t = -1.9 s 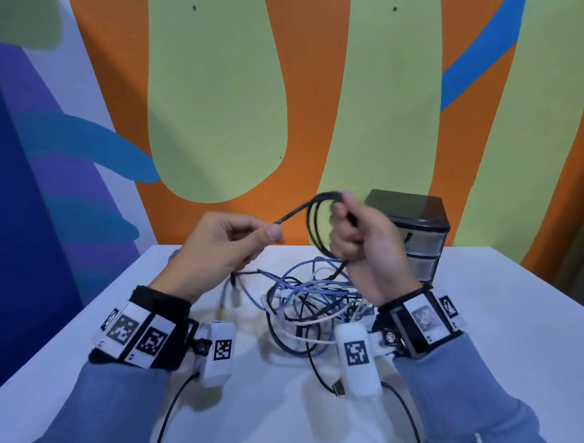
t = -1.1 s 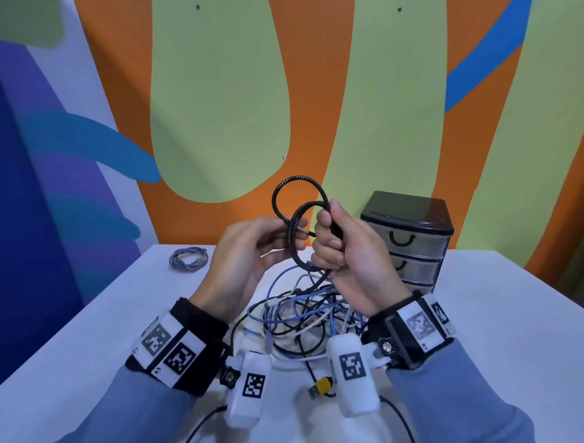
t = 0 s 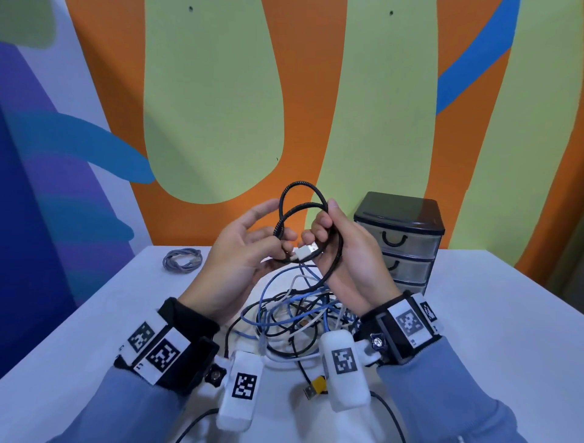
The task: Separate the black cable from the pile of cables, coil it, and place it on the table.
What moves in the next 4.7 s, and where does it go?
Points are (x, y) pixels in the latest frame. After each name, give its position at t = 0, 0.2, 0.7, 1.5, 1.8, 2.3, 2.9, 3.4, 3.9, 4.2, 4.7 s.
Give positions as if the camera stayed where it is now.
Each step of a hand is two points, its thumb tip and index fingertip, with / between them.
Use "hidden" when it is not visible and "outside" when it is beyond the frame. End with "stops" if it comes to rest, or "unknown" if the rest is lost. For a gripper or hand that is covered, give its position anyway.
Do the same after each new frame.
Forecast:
black braided USB cable: (308, 226) (318, 225) (321, 222) (295, 228) (304, 221) (323, 236) (297, 220) (285, 211) (330, 210) (348, 206) (348, 210)
left hand: (285, 250)/(282, 205) (251, 246)/(278, 233) (284, 245)/(289, 245) (300, 243)/(304, 240) (272, 210)/(283, 206) (318, 260)/(314, 254) (304, 242)/(303, 247) (297, 242)/(295, 255) (321, 273)/(315, 260) (293, 245)/(294, 244) (254, 221)/(256, 223)
right hand: (331, 202)/(327, 228) (341, 198)/(335, 220) (351, 195)/(334, 204) (321, 204)/(312, 234) (334, 209)/(325, 225) (330, 207)/(297, 207) (313, 221)/(277, 214) (295, 224)/(271, 229) (358, 199)/(345, 203) (378, 192)/(369, 197) (379, 196)/(370, 207)

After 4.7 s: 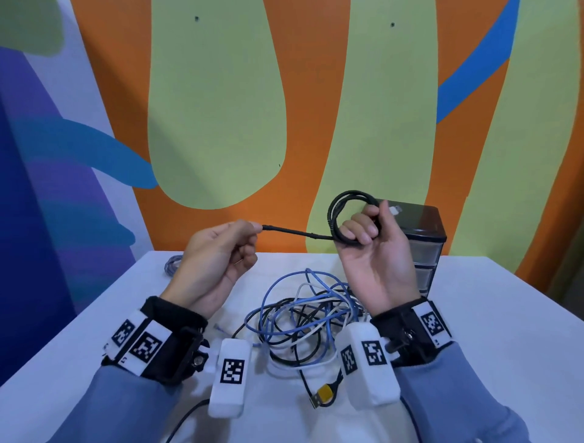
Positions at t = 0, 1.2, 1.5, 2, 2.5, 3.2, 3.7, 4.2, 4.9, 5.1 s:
black braided USB cable: (351, 217) (284, 257) (287, 251) (273, 254) (289, 253) (292, 256) (305, 251) (294, 259) (275, 265) (278, 259)
left hand: (258, 228)/(260, 230) (286, 237)/(281, 241) (282, 239)/(283, 243) (252, 229)/(257, 234) (258, 219)/(271, 218) (272, 244)/(283, 239) (271, 229)/(270, 223) (303, 261)/(291, 261) (274, 255)/(270, 265) (287, 249)/(275, 215)
right hand: (382, 203)/(374, 215) (297, 222)/(303, 261) (309, 222)/(310, 248) (304, 224)/(300, 250) (318, 224)/(314, 242) (309, 219)/(318, 244) (331, 221)/(340, 241) (306, 227)/(301, 243) (295, 228)/(289, 233) (297, 232)/(295, 236)

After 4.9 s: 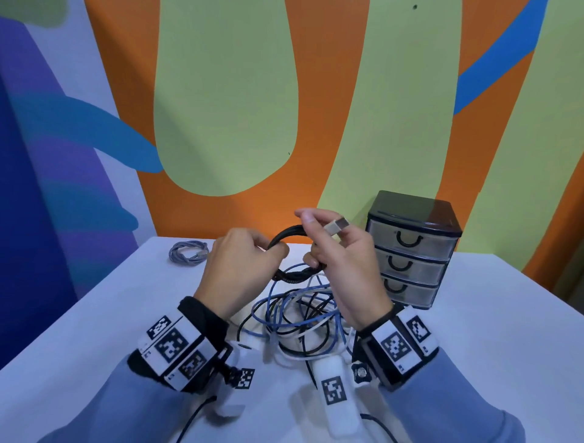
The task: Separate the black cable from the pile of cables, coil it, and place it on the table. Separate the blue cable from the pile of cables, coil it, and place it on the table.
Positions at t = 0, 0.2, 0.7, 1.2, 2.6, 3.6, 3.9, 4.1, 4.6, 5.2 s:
black braided USB cable: (294, 253) (298, 247) (293, 249) (294, 259) (156, 272) stops
blue network cable: (297, 308) (297, 308) (297, 308) (297, 308) (320, 283) (287, 264) (278, 267) (268, 265) (282, 258) (310, 235)
left hand: (286, 245)/(281, 254) (300, 238)/(288, 203) (272, 225)/(288, 228) (294, 227)/(279, 207) (211, 240)/(199, 238) (169, 172)/(188, 191) (224, 186)/(237, 203) (218, 196)/(233, 198) (244, 198)/(264, 205) (280, 225)/(286, 228)
right hand: (310, 217)/(302, 221) (311, 221)/(308, 225) (307, 222)/(293, 228) (306, 228)/(295, 244) (328, 241)/(328, 246) (346, 231)/(346, 237) (348, 255)/(319, 242) (314, 278)/(287, 272) (312, 256)/(306, 253) (330, 229)/(338, 246)

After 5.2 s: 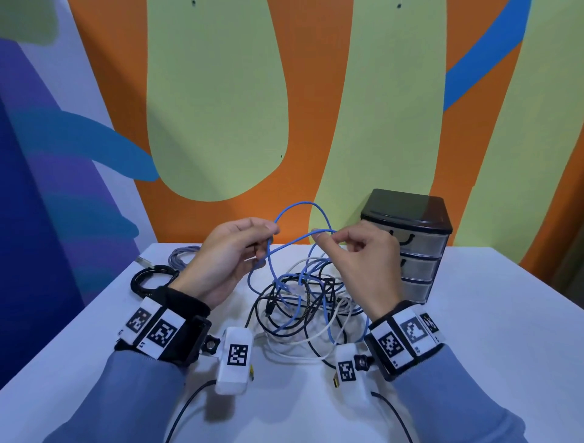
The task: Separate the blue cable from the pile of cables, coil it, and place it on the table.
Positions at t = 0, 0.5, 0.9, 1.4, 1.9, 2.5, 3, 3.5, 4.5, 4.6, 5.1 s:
blue network cable: (297, 242) (301, 238) (290, 250) (314, 253) (323, 259) (306, 271) (305, 272) (300, 280) (299, 276) (304, 271) (305, 268)
tangle of black and white cables: (297, 312) (297, 312) (311, 314) (312, 306) (308, 305) (304, 314) (297, 325) (301, 312) (302, 319) (300, 319) (294, 321)
left hand: (271, 230)/(277, 233) (287, 227)/(284, 231) (228, 209)/(237, 217) (239, 230)/(241, 246) (258, 259)/(297, 262) (286, 264)/(260, 287) (288, 274)/(275, 290) (278, 258)/(279, 269) (289, 264)/(305, 239) (287, 253)/(299, 252) (297, 255)/(293, 269)
right hand: (319, 233)/(327, 249) (284, 265)/(278, 245) (337, 214)/(325, 234) (395, 192)/(387, 191) (374, 198)/(363, 205) (317, 266)/(328, 274) (295, 308)/(297, 306) (370, 206)/(369, 230) (321, 243)/(317, 243) (329, 234)/(325, 241) (356, 203)/(352, 205)

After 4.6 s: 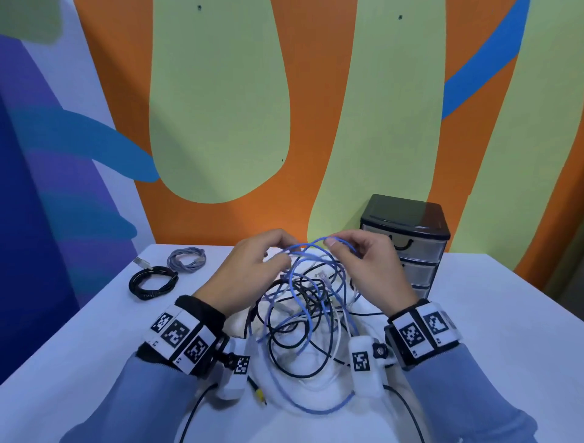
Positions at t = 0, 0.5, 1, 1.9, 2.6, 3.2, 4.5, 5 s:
blue network cable: (306, 274) (307, 271) (296, 264) (312, 254) (313, 270) (302, 227) (353, 263) (345, 279)
tangle of black and white cables: (301, 322) (295, 323) (289, 329) (315, 300) (316, 311) (338, 297) (341, 311) (345, 317)
left hand: (288, 255)/(300, 255) (298, 258)/(294, 272) (237, 187)/(243, 189) (222, 186)/(226, 201) (320, 261)/(320, 258) (118, 168)/(132, 184) (393, 285)/(366, 248) (351, 251)/(353, 255)
right hand: (330, 238)/(326, 245) (358, 208)/(354, 209) (290, 281)/(290, 279) (333, 234)/(361, 261) (305, 268)/(318, 260) (338, 237)/(342, 237) (358, 268)/(348, 252) (346, 297)/(349, 251)

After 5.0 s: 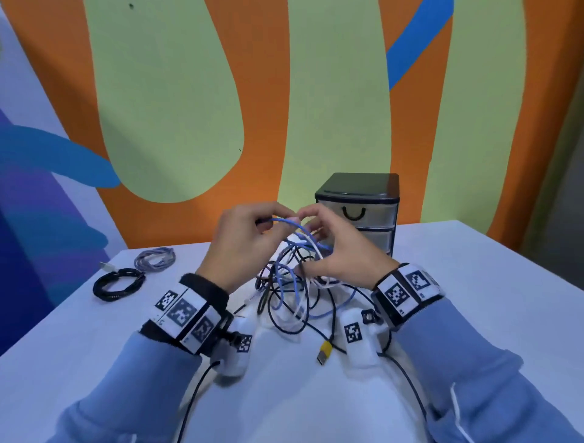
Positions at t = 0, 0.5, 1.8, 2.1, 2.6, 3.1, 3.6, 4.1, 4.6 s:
blue network cable: (294, 251) (277, 224) (281, 234) (276, 240) (270, 240) (280, 248) (281, 244) (284, 223) (288, 231)
tangle of black and white cables: (297, 288) (303, 274) (293, 283) (289, 284) (286, 279) (280, 282) (279, 282) (284, 263) (288, 264)
left hand: (295, 222)/(297, 226) (190, 155)/(190, 167) (289, 224)/(286, 215) (274, 214)/(277, 221) (194, 161)/(204, 169) (249, 199)/(251, 212) (290, 227)/(272, 233) (263, 252)/(260, 232) (272, 252)/(259, 261)
right hand: (298, 269)/(295, 223) (314, 252)/(302, 227) (301, 224)/(301, 234) (295, 227)/(291, 224) (277, 262)/(279, 221) (280, 274)/(299, 245) (292, 262)/(292, 232) (302, 245)/(302, 216) (302, 237)/(297, 212)

